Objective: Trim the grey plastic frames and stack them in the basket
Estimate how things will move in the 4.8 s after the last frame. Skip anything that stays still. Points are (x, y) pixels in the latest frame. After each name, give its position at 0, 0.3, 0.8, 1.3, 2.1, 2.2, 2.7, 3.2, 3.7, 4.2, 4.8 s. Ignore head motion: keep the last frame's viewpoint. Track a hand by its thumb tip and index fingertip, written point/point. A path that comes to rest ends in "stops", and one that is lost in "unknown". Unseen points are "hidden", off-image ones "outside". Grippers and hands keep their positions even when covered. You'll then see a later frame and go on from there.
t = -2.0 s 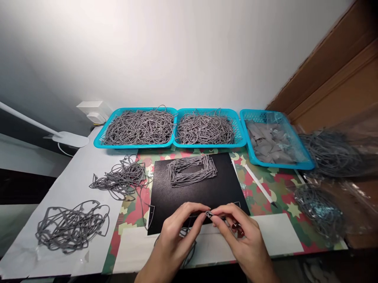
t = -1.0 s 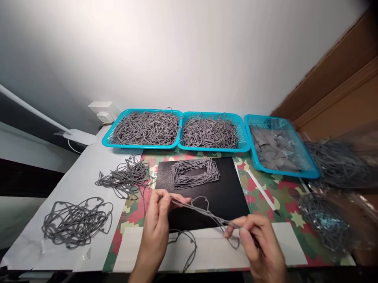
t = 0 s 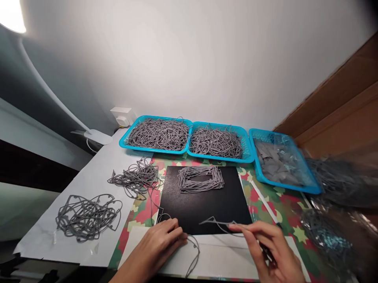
red-handled snips: (266, 253) (253, 247) (241, 248) (257, 233) (235, 208) (235, 208) (235, 209) (247, 209) (245, 217) (232, 212) (230, 189)
grey plastic frame: (221, 226) (215, 227) (206, 228) (213, 220) (208, 213) (207, 212) (208, 212) (210, 205) (205, 224) (206, 224) (200, 175)
grey plastic frame: (189, 253) (182, 245) (174, 231) stops
left hand: (185, 238)/(185, 241) (169, 223)/(170, 228) (185, 215)/(186, 198) (198, 213)/(194, 221) (181, 200)/(181, 203) (184, 200)/(182, 205) (185, 205)/(184, 208) (186, 205)/(187, 208) (183, 217)/(179, 218) (184, 213)/(182, 221) (187, 168)/(190, 170)
right hand: (243, 230)/(241, 228) (232, 227)/(232, 226) (223, 228)/(214, 217) (236, 214)/(236, 212) (227, 203)/(226, 205) (224, 204)/(225, 208) (224, 203)/(226, 209) (233, 203)/(232, 207) (231, 215)/(234, 212) (229, 209)/(224, 213) (217, 167)/(215, 169)

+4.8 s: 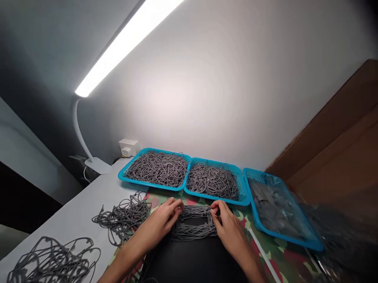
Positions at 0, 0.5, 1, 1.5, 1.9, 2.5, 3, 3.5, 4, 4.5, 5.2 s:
red-handled snips: (228, 239) (226, 218) (248, 228) (249, 229) (250, 235) outside stops
grey plastic frame: outside outside outside outside outside (194, 267) outside outside outside outside outside
left hand: (184, 209)/(186, 212) (142, 255)/(149, 248) outside outside outside (203, 253)/(200, 252) (205, 275)/(201, 278) outside outside outside/(211, 280) outside/(188, 281)
right hand: (215, 209)/(212, 211) (221, 210)/(222, 209) (241, 220)/(243, 219) (242, 224)/(246, 223) (242, 222)/(247, 218) (203, 267)/(200, 238) outside outside (220, 251)/(222, 246) (220, 256)/(219, 248) (226, 265)/(224, 262)

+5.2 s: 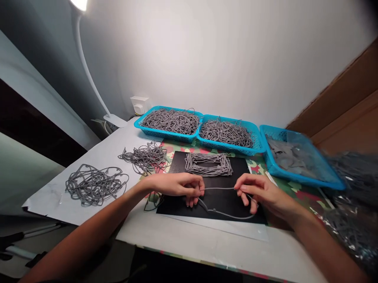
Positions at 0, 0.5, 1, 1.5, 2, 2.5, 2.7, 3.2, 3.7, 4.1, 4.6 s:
grey plastic frame: (224, 203) (219, 191) (219, 189) (214, 193) (213, 193) (214, 191) (219, 183) (221, 203) (220, 201) (219, 190) (218, 205)
left hand: (210, 194)/(201, 197) (200, 181)/(196, 183) (199, 194)/(197, 195) (194, 189)/(186, 194) (199, 188)/(196, 187) (202, 183)/(196, 184) (199, 177)/(195, 178) (203, 183)/(196, 183) (203, 186)/(196, 187) (199, 183)/(195, 185) (203, 192)/(194, 190)
right hand: (236, 187)/(233, 189) (230, 185)/(229, 187) (236, 178)/(236, 185) (235, 180)/(235, 184) (232, 182)/(236, 185) (238, 176)/(239, 179) (247, 182)/(247, 182) (234, 197)/(239, 196) (237, 187)/(239, 192) (244, 183)/(245, 180) (234, 199)/(238, 198)

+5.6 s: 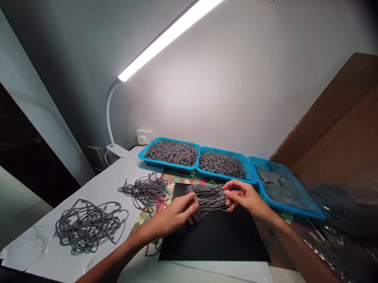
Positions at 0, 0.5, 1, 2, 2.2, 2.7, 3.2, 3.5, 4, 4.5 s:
grey plastic frame: (154, 244) (154, 244) (154, 245) (168, 226) (177, 212) (220, 239) (224, 245) (226, 243) (225, 219) (222, 230)
left hand: (201, 203)/(197, 212) (193, 187)/(191, 192) (182, 180)/(180, 187) (170, 202)/(158, 219) (171, 201)/(158, 214) (196, 232)/(194, 235) (208, 236)/(199, 235) (206, 229)/(199, 233) (201, 211)/(206, 212) (198, 215)/(197, 218)
right hand: (224, 191)/(224, 192) (220, 183)/(220, 182) (156, 254)/(163, 242) (181, 219)/(178, 219) (205, 200)/(203, 196) (242, 234)/(239, 236) (235, 232)/(237, 227) (234, 227)/(237, 231) (244, 217)/(241, 215) (244, 220)/(243, 226)

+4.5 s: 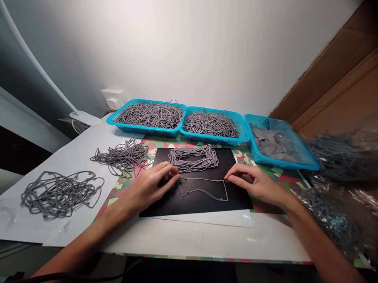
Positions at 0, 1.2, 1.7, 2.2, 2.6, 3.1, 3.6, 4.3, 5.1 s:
grey plastic frame: (203, 189) (206, 186) (203, 187) (202, 179) (202, 192) (201, 192) (203, 194) (202, 188) (201, 187)
left hand: (178, 178)/(178, 180) (182, 181)/(183, 183) (183, 178)/(182, 190) (174, 176)/(177, 179) (179, 185)/(177, 186) (179, 184)/(176, 186) (179, 183)/(181, 184) (180, 181)/(182, 181) (180, 179)/(182, 188)
right hand: (228, 178)/(227, 183) (228, 176)/(228, 178) (226, 174)/(226, 180) (230, 180)/(227, 182) (220, 182)/(222, 183) (220, 178)/(221, 184) (222, 184)/(220, 185) (221, 174)/(220, 173) (224, 174)/(224, 179)

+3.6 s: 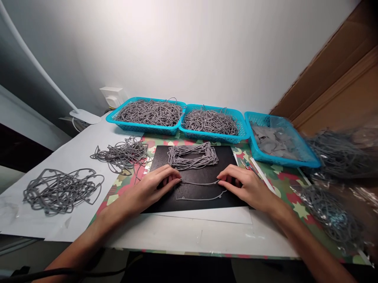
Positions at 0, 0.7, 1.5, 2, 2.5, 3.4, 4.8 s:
grey plastic frame: (201, 191) (200, 185) (199, 183) (199, 181) (201, 185) (200, 180) (199, 180)
left hand: (177, 180)/(180, 181) (178, 178)/(180, 178) (178, 176)/(180, 185) (180, 177)/(180, 183) (181, 176)/(179, 184) (183, 187)/(179, 173) (180, 184)/(179, 190)
right hand: (220, 181)/(218, 182) (219, 171)/(219, 170) (222, 171)/(222, 176) (221, 170)/(222, 176) (219, 170)/(221, 178) (216, 176)/(216, 170) (216, 178)/(217, 172)

